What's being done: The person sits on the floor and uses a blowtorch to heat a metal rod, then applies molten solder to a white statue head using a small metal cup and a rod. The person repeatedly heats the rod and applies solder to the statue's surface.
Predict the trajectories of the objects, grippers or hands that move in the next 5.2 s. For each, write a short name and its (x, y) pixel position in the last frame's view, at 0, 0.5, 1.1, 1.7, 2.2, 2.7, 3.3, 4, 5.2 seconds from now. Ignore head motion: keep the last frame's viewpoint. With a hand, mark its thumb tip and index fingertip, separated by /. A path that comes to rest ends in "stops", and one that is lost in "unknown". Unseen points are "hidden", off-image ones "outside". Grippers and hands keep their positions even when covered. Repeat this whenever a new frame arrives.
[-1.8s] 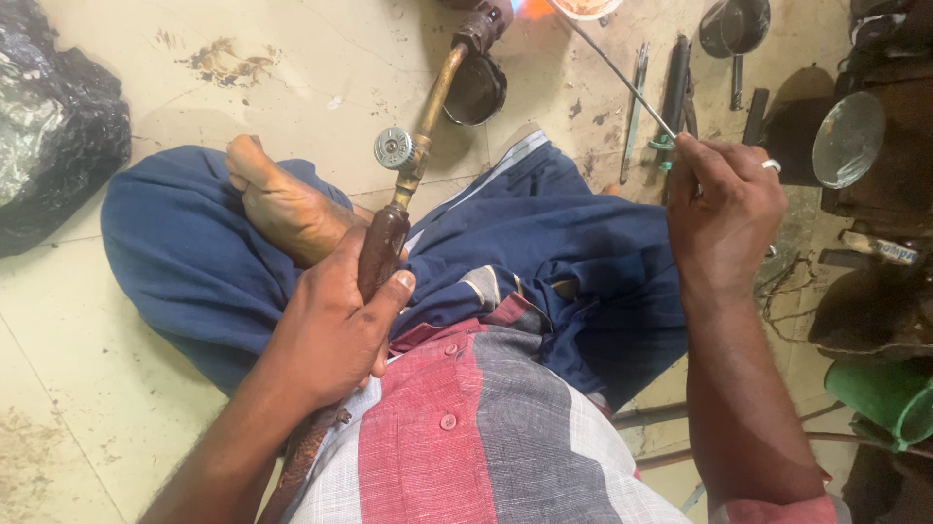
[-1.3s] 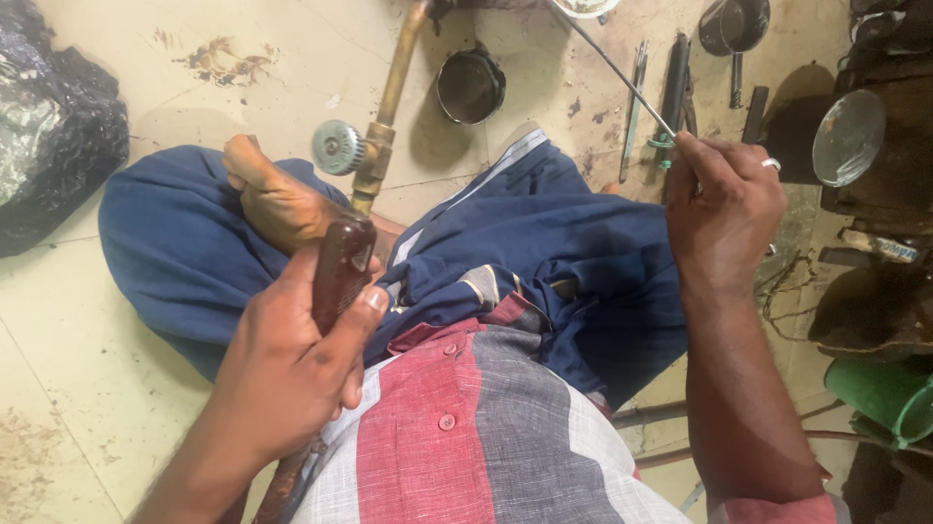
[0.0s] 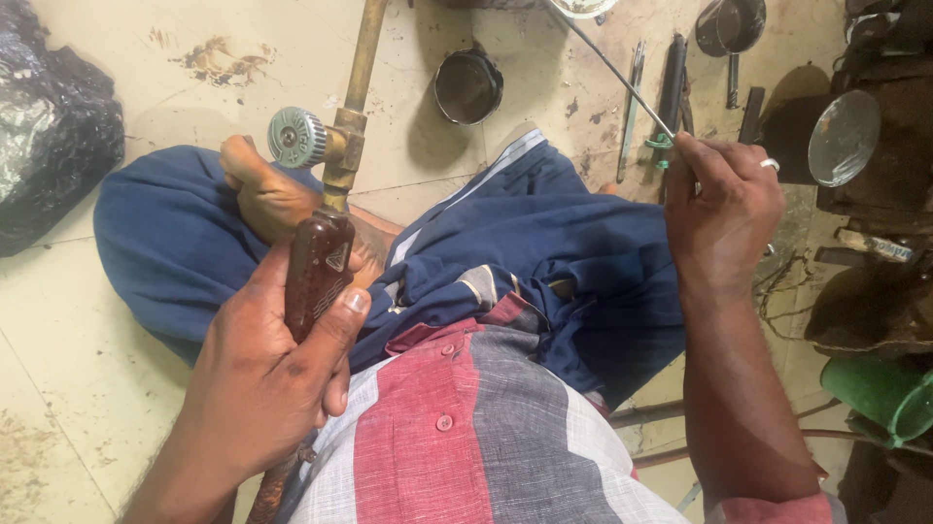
brass blowtorch with brown handle: (338, 175) (333, 172) (324, 178) (267, 150) (230, 142) (319, 139) (349, 177) (372, 114) (63, 153)
thin metal rod with looped end: (618, 74) (616, 74) (666, 110) (625, 141) (616, 160) (604, 148) (642, 163) (642, 163) (633, 146)
left hand: (362, 297)/(356, 268) (360, 296)/(354, 268) (346, 295)/(345, 268) (307, 261)/(307, 238) (290, 259)/(286, 233) (361, 271)/(351, 250) (376, 292)/(377, 266) (385, 289)/(361, 286) (165, 253)/(145, 231)
right hand: (684, 151)/(682, 145) (683, 149)/(681, 145) (717, 208)/(721, 195) (682, 258)/(689, 245) (649, 261)/(647, 238) (590, 252)/(603, 221) (461, 313)/(492, 220) (346, 209)/(273, 148) (586, 248)/(610, 193)

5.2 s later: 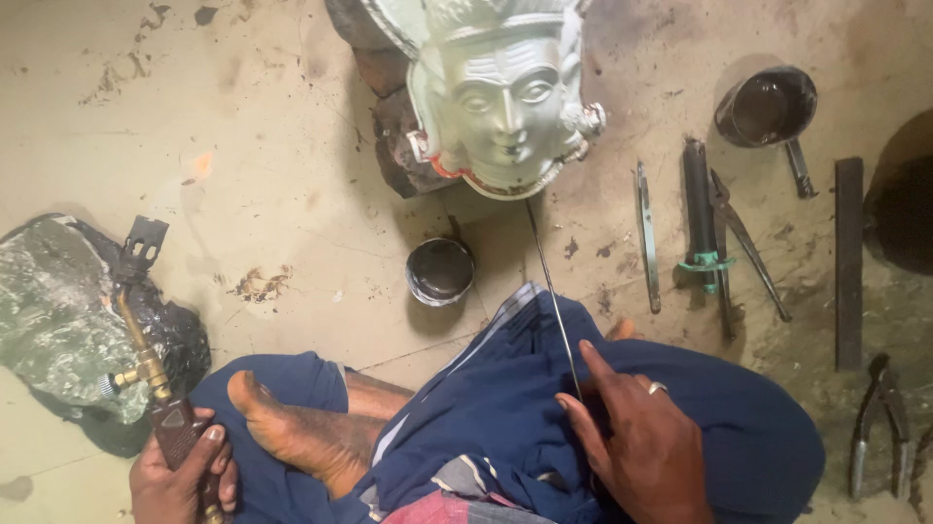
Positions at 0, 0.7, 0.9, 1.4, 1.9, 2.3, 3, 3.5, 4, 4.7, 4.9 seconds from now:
brass blowtorch with brown handle: (156, 378) (164, 359) (170, 351) (179, 354) (153, 353) (192, 341) (178, 332) (178, 340) (184, 332) (164, 354) (135, 366)
thin metal rod with looped end: (555, 306) (593, 307) (591, 307) (634, 315) (624, 145) (597, 150) stops
long dark iron tongs: (733, 233) (733, 233) (733, 233) (733, 233) (733, 233) (733, 233) (722, 228) (715, 224) (750, 236) (473, 167) (347, 135)
left hand: (221, 434)/(212, 417) (223, 413)/(210, 402) (226, 403)/(213, 394) (241, 404)/(227, 399) (219, 405)/(207, 402) (246, 402)/(234, 388) (238, 387)/(233, 383) (227, 391)/(222, 391) (236, 377)/(229, 379) (227, 393)/(223, 397) (198, 402)/(203, 402)
right hand: (564, 403)/(585, 334) (570, 405)/(585, 351) (567, 397)/(582, 344) (627, 371)/(642, 327) (652, 237)/(663, 207) (621, 245)/(628, 230) (661, 206)/(664, 178) (702, 303)/(742, 215) (763, 274)/(773, 261) (493, 304)/(482, 249) (340, 148)/(331, 128)

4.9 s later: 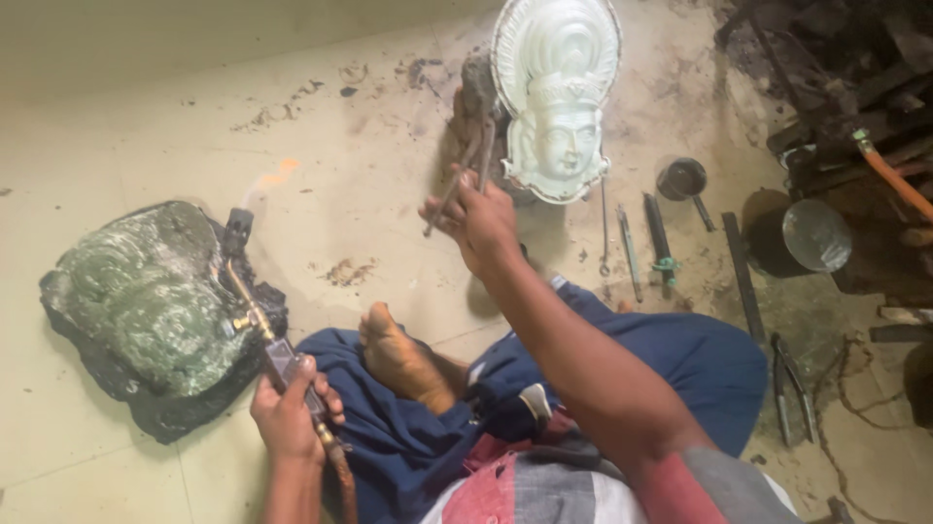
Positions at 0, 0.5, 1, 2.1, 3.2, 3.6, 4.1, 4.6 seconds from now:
brass blowtorch with brown handle: (262, 323) (264, 308) (272, 306) (277, 306) stops
long dark iron tongs: (474, 163) (459, 112) (459, 110) (451, 94) (453, 99) (461, 109) (500, 133) (584, 193)
silvery white statue head: (560, 95) (560, 95) (560, 95) (560, 95) (560, 95) (560, 95) (582, 87) (625, 96)
left hand: (308, 359)/(305, 364) (309, 347)/(305, 348) (315, 346)/(312, 347) (322, 347)/(316, 344) stops
right hand: (461, 173)/(448, 164) (438, 126)/(437, 121) (432, 119)/(438, 115) (425, 104)/(435, 101) (428, 106)/(440, 108) (434, 107)/(434, 116) (459, 158)/(485, 144) (569, 229)/(569, 195)

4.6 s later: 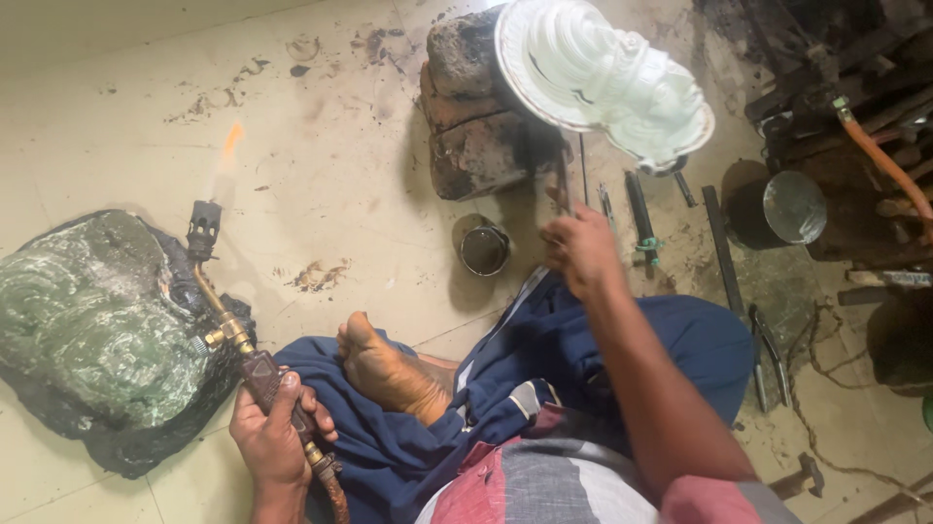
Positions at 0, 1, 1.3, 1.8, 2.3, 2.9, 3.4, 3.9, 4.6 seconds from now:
brass blowtorch with brown handle: (238, 336) (239, 346) (241, 344) (234, 339) (235, 337) (250, 333) (248, 334) (258, 334) (300, 284)
long dark iron tongs: (564, 186) (521, 249) (524, 242) (512, 239) (502, 253) (653, 250) (614, 201) (594, 206) (594, 206)
silvery white statue head: (605, 82) (470, 135) (470, 137) (466, 138) (457, 155) stops
steel tweezers: (606, 207) (606, 207) (606, 207) (606, 207) (606, 207) (606, 207) (606, 207) (596, 217) (485, 238)
left hand: (291, 374)/(286, 376) (289, 375)/(284, 380) (288, 380)/(285, 386) (281, 377)/(275, 380) (280, 378)/(275, 381) (283, 370)/(275, 382) (279, 374)/(273, 387) (300, 378)/(289, 370) (341, 329)/(334, 324)
right hand: (550, 226)/(548, 188) (528, 279)/(506, 242) (536, 267)/(518, 234) (527, 268)/(516, 230) (530, 280)/(522, 255) (678, 272)/(681, 246) (632, 227)/(640, 198) (608, 235)/(611, 217) (491, 245)/(510, 254)

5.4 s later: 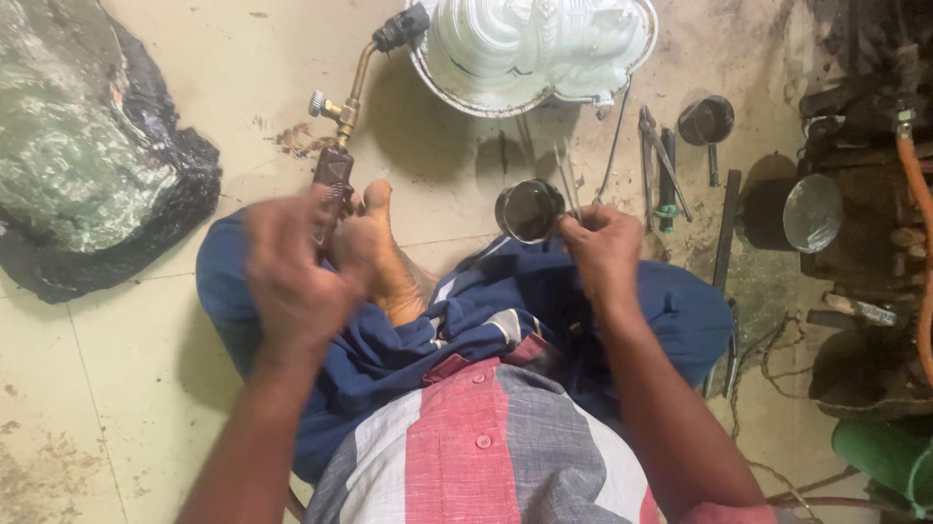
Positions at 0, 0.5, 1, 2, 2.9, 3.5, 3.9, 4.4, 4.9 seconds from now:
brass blowtorch with brown handle: (345, 125) (374, 163) stops
small blackened metal cup: (529, 211) (489, 272) (431, 282) (427, 274) (504, 259) (513, 226) stops
steel tweezers: (569, 186) (542, 234) (482, 296) (477, 315) (608, 307) (743, 198) (702, 151) (681, 136) (677, 136)
left hand: (371, 231)/(331, 199) (511, 296)/(481, 221) (444, 301)/(423, 237) (454, 296)/(408, 229) (536, 285)/(495, 198) (518, 262)/(511, 180) stops
right hand: (563, 218)/(564, 221) (539, 271)/(541, 268) (504, 300)/(472, 276) (505, 321)/(482, 288) (634, 301)/(625, 280) (741, 235)/(748, 215) (714, 187)/(705, 165) (702, 167)/(690, 149) (701, 171)/(688, 149)

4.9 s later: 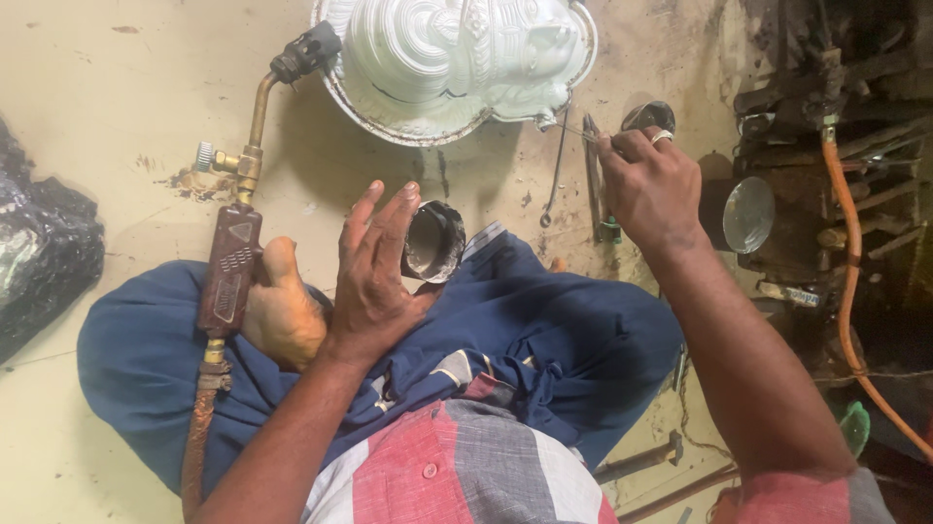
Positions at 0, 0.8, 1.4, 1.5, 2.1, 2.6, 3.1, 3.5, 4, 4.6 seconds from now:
right hand: (614, 163)/(600, 142) (599, 151)/(599, 149) (600, 155)/(594, 146) (598, 151)/(594, 150) (599, 152)/(594, 147) (599, 151)/(598, 145) (600, 151)/(596, 140) (601, 153)/(595, 141) (602, 148)/(597, 151) (598, 138)/(600, 143)

